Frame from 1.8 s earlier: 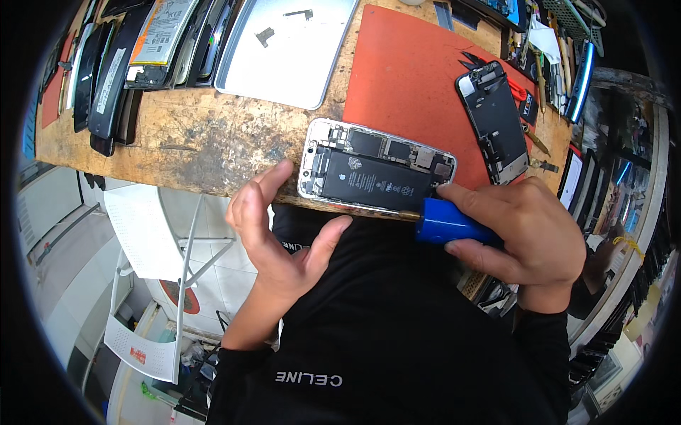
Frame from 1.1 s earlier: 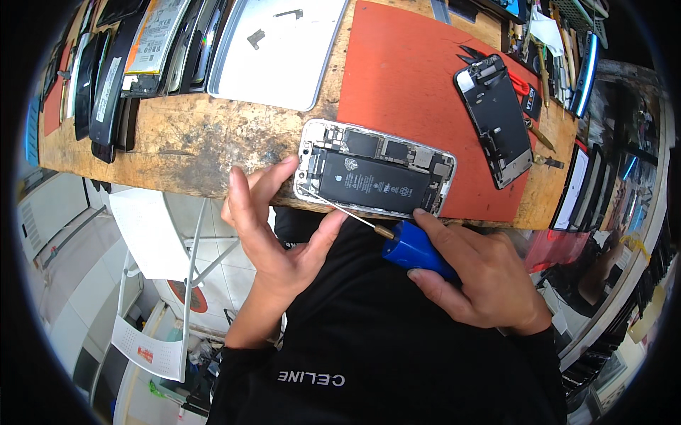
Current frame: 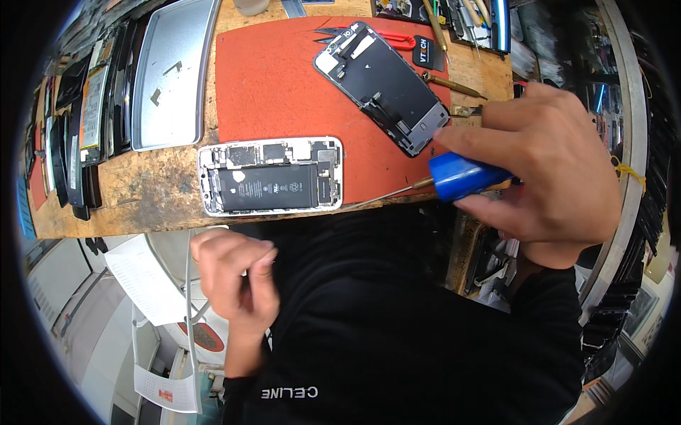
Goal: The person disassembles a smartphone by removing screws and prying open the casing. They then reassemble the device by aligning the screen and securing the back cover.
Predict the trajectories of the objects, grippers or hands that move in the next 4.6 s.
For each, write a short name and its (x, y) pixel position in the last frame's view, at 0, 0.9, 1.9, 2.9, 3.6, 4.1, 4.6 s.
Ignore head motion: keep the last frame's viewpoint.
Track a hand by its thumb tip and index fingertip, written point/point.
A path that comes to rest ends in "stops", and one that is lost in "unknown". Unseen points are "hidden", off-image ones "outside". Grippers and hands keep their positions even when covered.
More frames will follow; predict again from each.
blue electric glue remover tool: (470, 175) (454, 178) (469, 5) (477, 13) stops
black phone screen assembly: (382, 88) (382, 88) (382, 88) (373, 94) (369, 92) (328, 115) (307, 114)
left hand: (269, 247)/(263, 245) (325, 222)/(311, 216) (325, 301)/(311, 290) (306, 211)/(303, 207) (349, 174)/(282, 100) (320, 186)/(310, 138) (305, 181)/(292, 136)
right hand: (477, 198)/(460, 142) (478, 200)/(443, 141) (454, 18)/outside (395, 143)/(416, 101) (414, 151)/(401, 122) (388, 143)/(360, 134) (365, 141)/(340, 126)

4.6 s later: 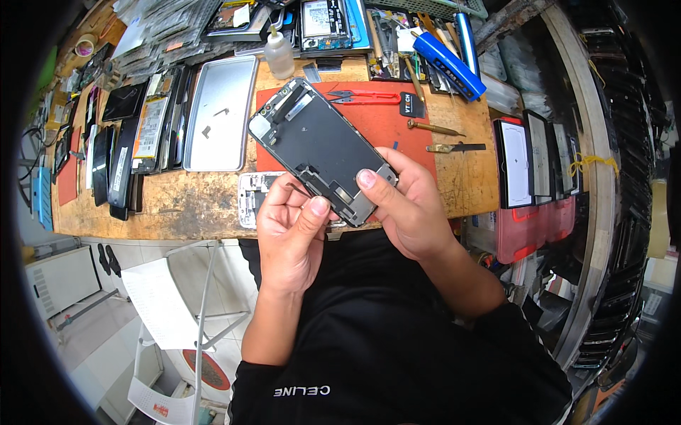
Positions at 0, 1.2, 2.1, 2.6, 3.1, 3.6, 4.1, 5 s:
black phone screen assembly: (322, 151) (336, 146) (291, 154) (289, 154) (306, 154) (301, 156) (291, 162) (289, 156)
left hand: (320, 199)/(312, 168) (262, 228)/(226, 207) (292, 221)/(289, 198) (292, 223)/(289, 196) (309, 215)/(300, 190) (306, 219)/(295, 190) (283, 232)/(279, 213) (288, 217)/(286, 191)
right hand: (362, 169)/(346, 162) (376, 164)/(373, 137) (329, 162)/(322, 140) (329, 162)/(322, 142) (348, 160)/(344, 143) (343, 159)/(336, 144) (333, 165)/(324, 147) (330, 158)/(322, 140)

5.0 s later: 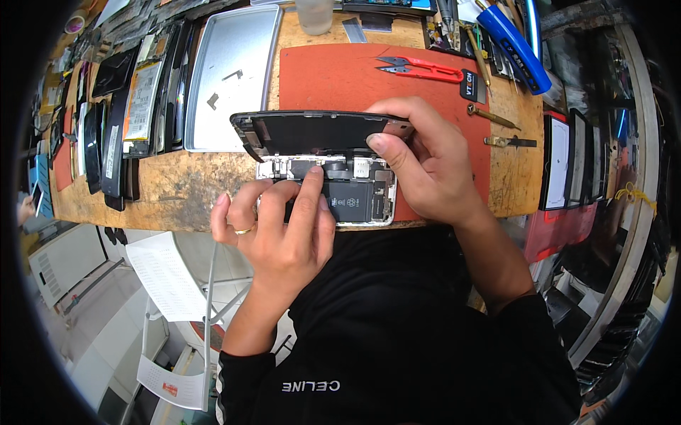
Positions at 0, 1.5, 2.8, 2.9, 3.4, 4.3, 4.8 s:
black phone screen assembly: (321, 134) (320, 137) (308, 147) (308, 148) (311, 141) stops
left hand: (315, 204)/(315, 174) (246, 201)/(241, 192) (261, 198)/(270, 178) (261, 205)/(268, 182) (258, 194)/(267, 178) stops
right hand: (374, 141)/(367, 118) (372, 144)/(364, 124) (364, 151)/(355, 132) (365, 153)/(355, 134) (365, 147)/(355, 127) stops

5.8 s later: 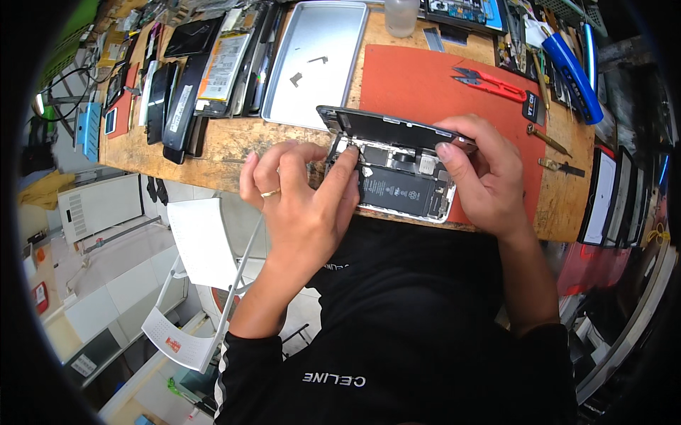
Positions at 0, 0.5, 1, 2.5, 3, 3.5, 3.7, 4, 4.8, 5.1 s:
black phone screen assembly: (394, 130) (407, 128) (389, 133) (389, 131) (377, 116) stops
left hand: (344, 180)/(348, 157) (356, 182)/(357, 153) (344, 189)/(348, 156) (376, 204)/(380, 180) (409, 209)/(415, 176) (405, 210)/(398, 174) (403, 212)/(394, 176) (400, 212)/(393, 176) (400, 216)/(394, 168) (400, 212)/(399, 164)
right hand: (442, 149)/(436, 131) (455, 145)/(449, 128) (438, 153)/(432, 132) (425, 146)/(426, 124) (411, 135)/(410, 108) (415, 134)/(413, 111) stops

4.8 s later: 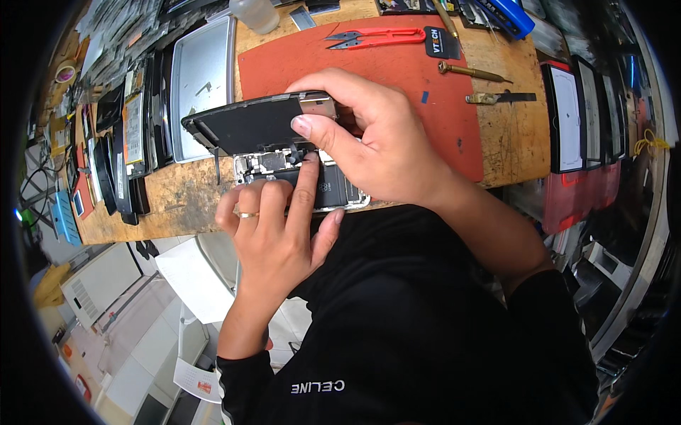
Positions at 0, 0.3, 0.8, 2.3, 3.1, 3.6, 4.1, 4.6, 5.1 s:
black phone screen assembly: (261, 122) (261, 122) (267, 120) (287, 137) (305, 173) (303, 175) (303, 169) (300, 171) (302, 163)
left hand: (332, 208)/(308, 164) (331, 205)/(311, 157) (335, 215)/(316, 172) (215, 164)/(213, 129) (261, 209)/(252, 181) (274, 220)/(250, 129) (274, 218)/(255, 136) (278, 219)/(256, 139) (279, 211)/(255, 134)
right hand: (301, 127)/(289, 106) (303, 124)/(292, 104) (311, 118)/(302, 96) (343, 136)/(327, 125) (361, 209)/(331, 154) (356, 205)/(319, 153) (353, 191)/(307, 136) (357, 180)/(314, 115) (357, 144)/(344, 87)

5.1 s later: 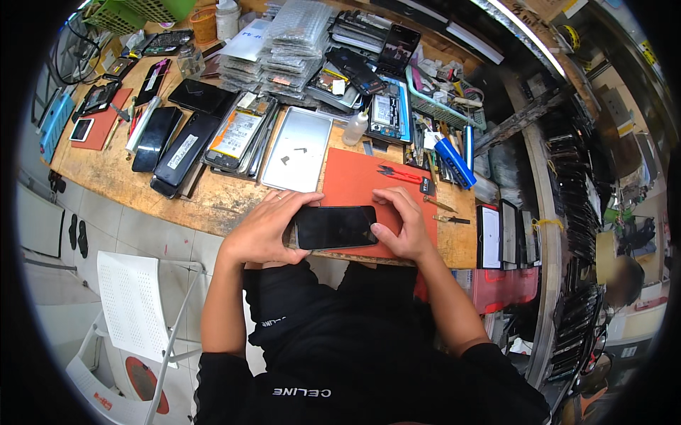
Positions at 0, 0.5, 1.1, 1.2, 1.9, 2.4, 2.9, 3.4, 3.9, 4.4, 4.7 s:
small wide metal cover plate: (285, 159) (285, 159) (285, 159) (285, 159) (285, 159) hidden hidden hidden hidden (425, 241) (415, 239)
left hand: (302, 255)/(319, 196) (294, 245)/(313, 178) (290, 254)/(308, 186) (289, 257)/(310, 190) (303, 263)/(320, 189) (302, 261)/(321, 187) (300, 258)/(319, 184) (295, 258)/(316, 187) (289, 259)/(311, 192) (286, 258)/(303, 189) (288, 253)/(305, 191)
right hand: (371, 227)/(376, 193) (369, 220)/(375, 190) (393, 197)/(382, 187) (393, 198)/(382, 190) (367, 182)/(362, 165) (283, 172)/(290, 161) (287, 173)/(289, 160) (278, 157)/(280, 144) (425, 214)/(421, 217) (424, 240)/(428, 242) (420, 242)/(420, 236)

